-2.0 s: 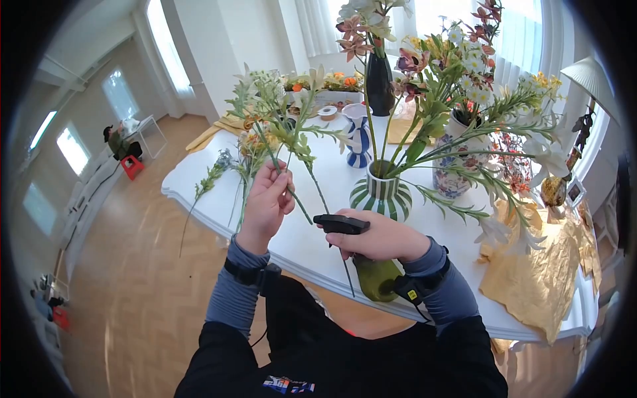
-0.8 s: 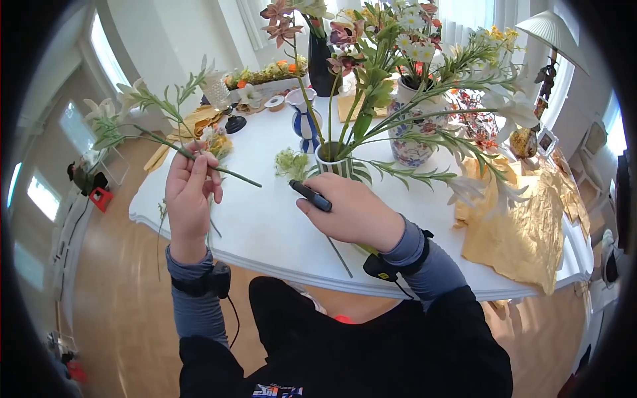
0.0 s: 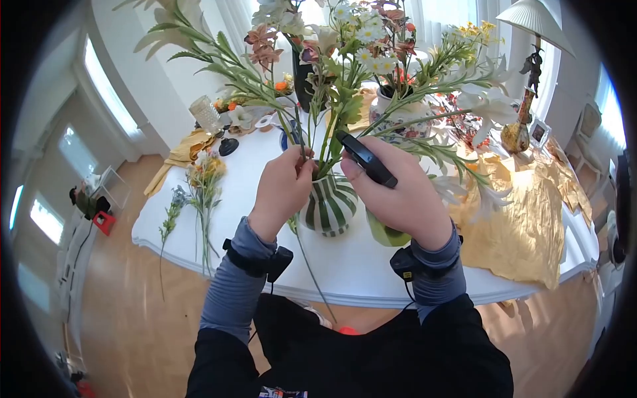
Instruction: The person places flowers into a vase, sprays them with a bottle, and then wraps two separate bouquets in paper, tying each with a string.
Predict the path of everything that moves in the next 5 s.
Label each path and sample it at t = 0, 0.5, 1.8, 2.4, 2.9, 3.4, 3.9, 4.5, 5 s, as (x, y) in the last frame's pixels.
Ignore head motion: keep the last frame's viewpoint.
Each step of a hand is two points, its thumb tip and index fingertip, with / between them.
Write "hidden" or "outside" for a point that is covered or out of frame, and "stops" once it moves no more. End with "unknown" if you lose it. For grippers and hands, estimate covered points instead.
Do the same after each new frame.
green spray bottle with black trigger: (384, 219) (386, 217) (367, 217) (366, 216) (351, 225) (367, 209) (376, 212) (374, 212) (374, 217)
white lily stem: (249, 85) (299, 71) (307, 112) stops
white daisy stem with green leaves: (295, 227) (295, 227) (281, 207) (232, 183) (221, 131) (207, 61) (208, 54) (328, 90) (362, 75)
left hand: (308, 161)/(308, 156) (317, 165)/(311, 155) (298, 237)/(285, 237) (256, 220)/(259, 219) (253, 187)/(260, 182) (244, 98)/(252, 92) (244, 95)/(250, 88) (312, 171)/(304, 164) (316, 197)/(306, 177)
right hand: (348, 167)/(354, 154) (343, 168)/(350, 154) (323, 176)/(332, 165) (324, 178)/(331, 167) (319, 200)/(318, 177) (342, 160)/(347, 150) (345, 161)/(351, 148) (338, 163)/(346, 149) (334, 167)/(344, 156)

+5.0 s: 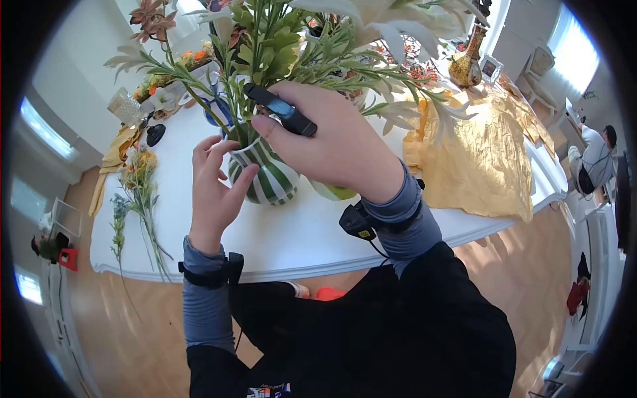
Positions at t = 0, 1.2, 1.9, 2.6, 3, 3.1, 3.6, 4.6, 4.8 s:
green spray bottle with black trigger: (326, 177) (317, 182) (398, 158) stops
white lily stem: (227, 80) (227, 80) (227, 80) (227, 80) (227, 80) (227, 80) (215, 57) (155, 75) (159, 72)
white daisy stem with green leaves: (271, 50) (271, 50) (271, 50) (271, 50) (271, 50) (271, 50) (246, 12) (161, 55) (165, 55)
green and white striped vase: (265, 172) (265, 172) (265, 172) (265, 172) (247, 151) (244, 152) (240, 146) (186, 125) (183, 117)
blue and white striped vase: (217, 109) (217, 109) (217, 110) (224, 105) (224, 107) (223, 107) (209, 122) (175, 174) (176, 173)
left hand: (251, 166)/(235, 145) (222, 138)/(205, 141) (231, 128)/(217, 131) (240, 122)/(232, 121) (239, 124)/(224, 123) (241, 124)/(227, 122) (226, 136)/(216, 132) (197, 186)/(184, 176) (197, 185)/(183, 176)
right hand: (263, 125)/(274, 110) (262, 153)/(269, 134) (395, 122)/(404, 110) (293, 197)/(310, 147) (251, 162)/(276, 109) (246, 162)/(269, 115) (240, 155)/(260, 115) (182, 138)/(197, 107) (190, 129)/(194, 106)

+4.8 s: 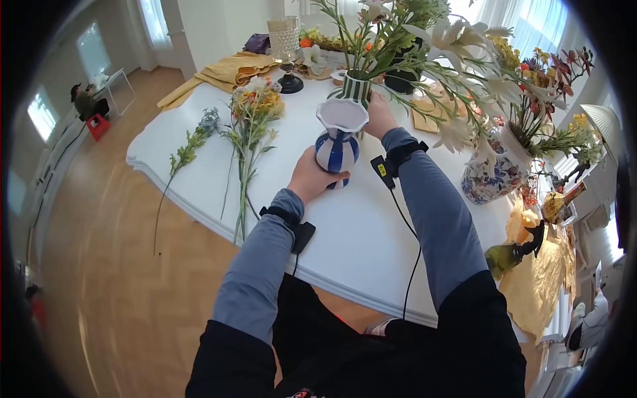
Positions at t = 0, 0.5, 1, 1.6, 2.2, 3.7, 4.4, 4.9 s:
blue and white striped vase: (337, 148) (336, 149) (352, 162) (404, 209) (404, 209) (404, 209) (391, 198) (391, 210)
blue flower sprig: (191, 145) (191, 145) (191, 145) (191, 145) (188, 148) (262, 152) (252, 151) (251, 147)
left hand: (347, 175)/(332, 153) (349, 175)/(335, 153) (358, 193)/(348, 167) (370, 220)/(369, 198) (168, 187)/(163, 186) (283, 185)/(284, 192) (278, 183)/(276, 194) (285, 189)/(277, 196)
right hand: (354, 113)/(369, 95) (372, 152)/(386, 128) (417, 203)/(412, 197) (416, 203)/(411, 199) (420, 201)/(416, 188) (438, 261)/(433, 252) (387, 235)/(395, 195) (378, 247)/(384, 220)

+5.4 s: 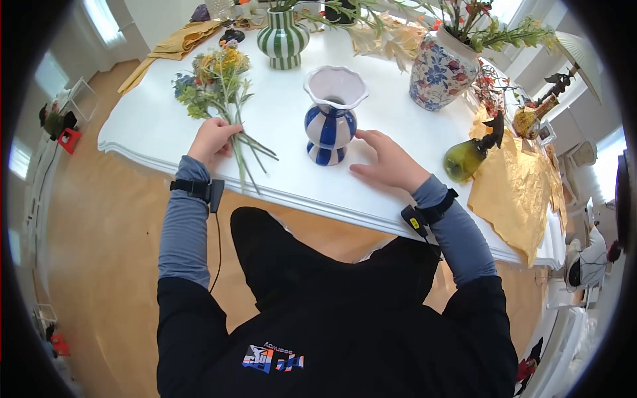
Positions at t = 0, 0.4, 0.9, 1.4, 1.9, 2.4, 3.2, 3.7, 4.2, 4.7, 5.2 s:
green spray bottle with black trigger: (468, 155) (468, 155) (457, 155) (440, 118) (461, 122) (486, 133) (470, 141) (463, 137) (460, 137) (449, 136) (461, 137)
cream flower stem with gray-green leaves: (231, 98) (231, 98) (216, 90) (166, 52) outside outside outside outside outside stops
branching yellow daisy stem: (224, 80) (224, 80) (224, 80) (224, 80) (224, 80) (224, 80) (224, 80) (224, 80) (225, 94) (191, 87) (154, 73)
left hand: (239, 123)/(229, 132) (226, 127)/(223, 125) (216, 116)/(216, 110) (187, 84)/(193, 76) (201, 3)/(212, 6) (347, 10)/(341, 22) (320, 46)/(315, 68) (309, 49)/(298, 65) (242, 136)/(236, 146) (212, 141)/(216, 140) (197, 117)/(211, 113)
right hand: (356, 165)/(355, 141) (489, 144)/(509, 140) (462, 131)/(462, 130) (444, 100)/(438, 51) (444, 82)/(427, 59) (471, 94)/(457, 70) (447, 99)/(440, 77) (439, 95)/(432, 73) (437, 97)/(431, 75) (427, 100)/(423, 78) (438, 105)/(436, 76)

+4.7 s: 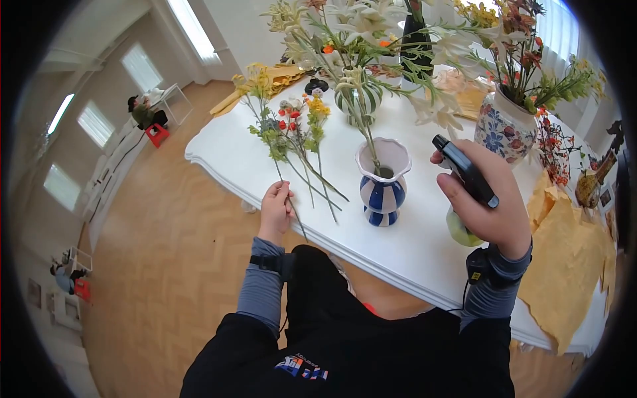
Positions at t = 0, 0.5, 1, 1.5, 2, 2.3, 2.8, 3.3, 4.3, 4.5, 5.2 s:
green spray bottle with black trigger: (464, 217) (473, 219) (498, 212) (497, 208) (487, 207) (483, 212) (468, 211) (440, 228) (409, 198) (425, 194) (449, 197)
cream flower stem with gray-green leaves: (340, 75) (340, 75) (340, 75) (340, 75) (340, 75) (340, 75) (340, 75) hidden hidden hidden (361, 90)
branching yellow daisy stem: (270, 134) (230, 133) (253, 1) (302, 16) (374, 41) (351, 46) (351, 46) (310, 149) (338, 52) (357, 42) (347, 44)
left hand: (284, 184)/(288, 184) (264, 168)/(276, 168) (349, 91)/(356, 98) (369, 121)/(362, 133) (378, 149)/(363, 156) (333, 146)/(325, 161) (322, 173)/(316, 186) (298, 170)/(302, 175) (328, 180)/(315, 172) (341, 168)/(338, 149) (371, 119)/(364, 123)
right hand: (444, 180)/(445, 158) (450, 187)/(453, 157) (475, 190)/(477, 160) (470, 192)/(475, 158) (461, 192)/(465, 161) (455, 190)/(459, 159) (438, 193)/(443, 159) (419, 226)/(413, 199) (372, 164)/(372, 133) (387, 157)/(384, 129) (415, 144)/(416, 116)

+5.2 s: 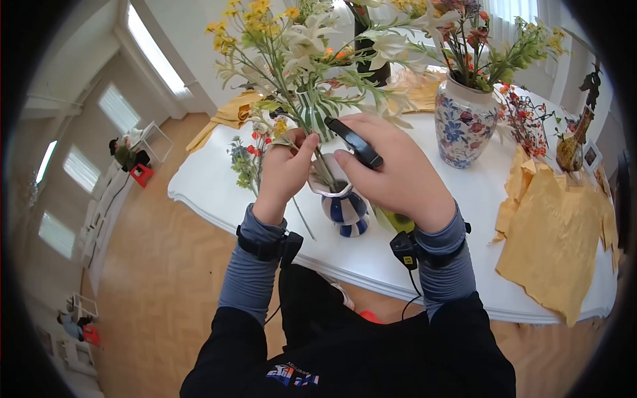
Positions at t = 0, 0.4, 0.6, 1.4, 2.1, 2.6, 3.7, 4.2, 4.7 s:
green spray bottle with black trigger: (390, 201) (394, 202) (392, 204) (387, 206) (384, 208) (393, 209) (389, 196) (374, 201) (355, 205)
cream flower stem with gray-green leaves: (294, 114) (288, 114) (292, 113) (269, 121) stops
branching yellow daisy stem: (279, 72) (278, 74) (289, 73) (295, 80) stops
leafy yellow flower stem: (281, 131) (281, 131) (281, 131) (281, 131) (284, 171) (224, 154) (274, 88) (235, 119) (217, 190)
left hand: (315, 138)/(311, 143) (315, 141)/(310, 146) (322, 147)/(312, 140) (300, 203)/(295, 213) (303, 200)/(302, 210) (261, 192)/(267, 198) (309, 151)/(300, 153) (289, 155)/(278, 155) (262, 200)/(256, 195)
right hand: (343, 157)/(343, 128) (348, 158)/(354, 140) (346, 159)/(351, 139) (342, 164)/(349, 140) (346, 167)/(350, 144) (353, 167)/(357, 139) (350, 179)/(351, 144) (338, 184)/(338, 151) (326, 193)/(325, 165)

